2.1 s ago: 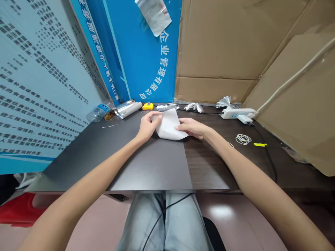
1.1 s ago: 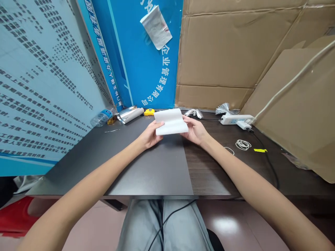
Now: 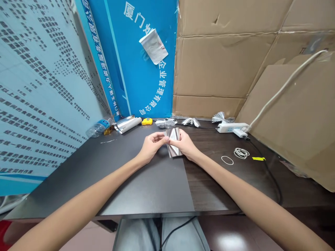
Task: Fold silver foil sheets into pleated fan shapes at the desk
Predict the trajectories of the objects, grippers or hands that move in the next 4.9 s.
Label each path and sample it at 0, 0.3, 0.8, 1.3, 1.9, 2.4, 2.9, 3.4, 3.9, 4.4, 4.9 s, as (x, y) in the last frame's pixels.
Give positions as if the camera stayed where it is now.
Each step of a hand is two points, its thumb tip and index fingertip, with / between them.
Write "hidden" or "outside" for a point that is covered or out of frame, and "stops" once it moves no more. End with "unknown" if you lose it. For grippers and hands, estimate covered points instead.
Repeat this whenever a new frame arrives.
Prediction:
left hand: (168, 138)/(167, 135) (169, 137)/(167, 137) (170, 137)/(168, 136) (168, 135)/(168, 134) (168, 136)/(167, 134) (169, 136)/(168, 135) (167, 135)/(167, 133) (165, 133)/(164, 132) stops
right hand: (165, 141)/(170, 133) (167, 137)/(169, 134) (169, 133)/(169, 134) (169, 134)/(170, 134) (169, 134)/(170, 134) (168, 135)/(170, 135) (170, 133)/(170, 132) (174, 129)/(174, 131) stops

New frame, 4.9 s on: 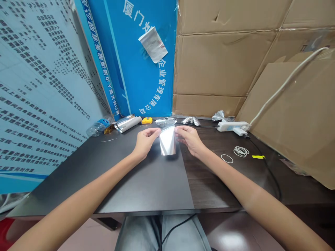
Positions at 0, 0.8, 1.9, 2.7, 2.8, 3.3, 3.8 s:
silver foil sheet: (167, 141) (168, 141) (169, 142) (168, 138) (167, 138) (169, 139) (170, 133)
left hand: (162, 131)/(161, 130) (162, 130)/(161, 130) (161, 131)/(160, 132) (159, 129)/(157, 129) (159, 129)/(158, 129) (159, 140)/(165, 132) (168, 137)/(167, 141)
right hand: (174, 129)/(175, 131) (172, 129)/(174, 131) (171, 132)/(174, 135) (172, 133)/(176, 138) (171, 133)/(176, 138) (171, 135)/(171, 137) (175, 132)/(170, 131)

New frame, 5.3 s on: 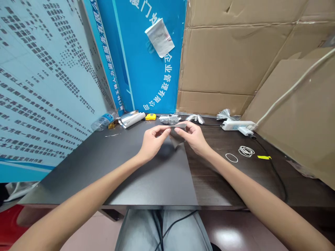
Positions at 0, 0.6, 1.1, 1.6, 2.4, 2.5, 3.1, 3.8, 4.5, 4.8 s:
silver foil sheet: (177, 135) (178, 139) (174, 134) (172, 140) (169, 142) (169, 142) (175, 141) (175, 139) (167, 140) (168, 142)
left hand: (172, 130)/(172, 129) (175, 133)/(174, 128) (163, 137)/(167, 137) (165, 144)/(165, 146) (163, 147)/(167, 148) (162, 149)/(166, 146) (166, 152)/(170, 137) (161, 139)/(168, 135) (162, 142)/(164, 141) (161, 145)/(166, 148)
right hand: (175, 130)/(175, 127) (177, 127)/(177, 126) (180, 132)/(179, 132) (183, 138)/(176, 140) (178, 143)/(175, 145) (178, 142)/(175, 142) (181, 135)/(180, 132) (183, 127)/(178, 130) (173, 141)/(170, 142) (171, 146)/(167, 147)

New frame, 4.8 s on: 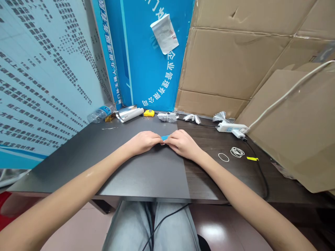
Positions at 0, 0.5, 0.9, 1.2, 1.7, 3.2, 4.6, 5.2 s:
right hand: (167, 143)/(164, 144) (167, 146)/(161, 147) (167, 148)/(166, 148) (169, 152)/(168, 150) (169, 152)/(167, 150) (170, 152)/(168, 150) (176, 149)/(172, 148) (183, 143)/(176, 141)

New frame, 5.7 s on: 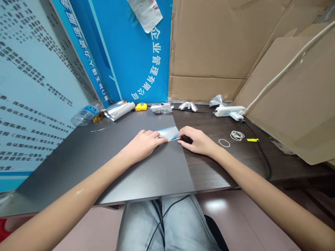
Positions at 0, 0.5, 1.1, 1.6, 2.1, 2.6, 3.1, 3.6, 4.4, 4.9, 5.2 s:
right hand: (181, 142)/(179, 140) (177, 146)/(172, 142) (177, 146)/(173, 143) (177, 146)/(173, 143) (178, 146)/(173, 143) (178, 145)/(173, 143) (179, 145)/(173, 142) (179, 146)/(171, 140) (181, 141)/(176, 140) (177, 138)/(167, 140) (174, 131)/(164, 129)

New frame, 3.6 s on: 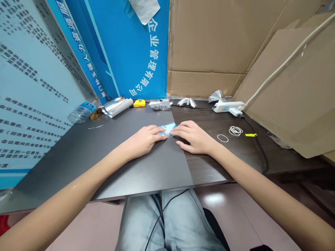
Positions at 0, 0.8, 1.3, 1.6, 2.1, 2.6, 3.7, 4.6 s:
silver foil sheet: (167, 130) (168, 130) (165, 129) (165, 130) (162, 130) (164, 130) (159, 129) (159, 131)
left hand: (156, 138)/(168, 139) (158, 139)/(169, 138) (158, 142)/(169, 139) (157, 144)/(168, 139) (156, 147)/(167, 140) (161, 136)/(162, 133) (158, 138)/(156, 140) (157, 138)/(156, 139)
right hand: (178, 142)/(170, 136) (180, 137)/(175, 136) (175, 134)/(166, 136) (172, 127)/(163, 125) (171, 137)/(162, 133) (172, 141)/(166, 140) (160, 136)/(157, 134) (161, 132)/(156, 130)

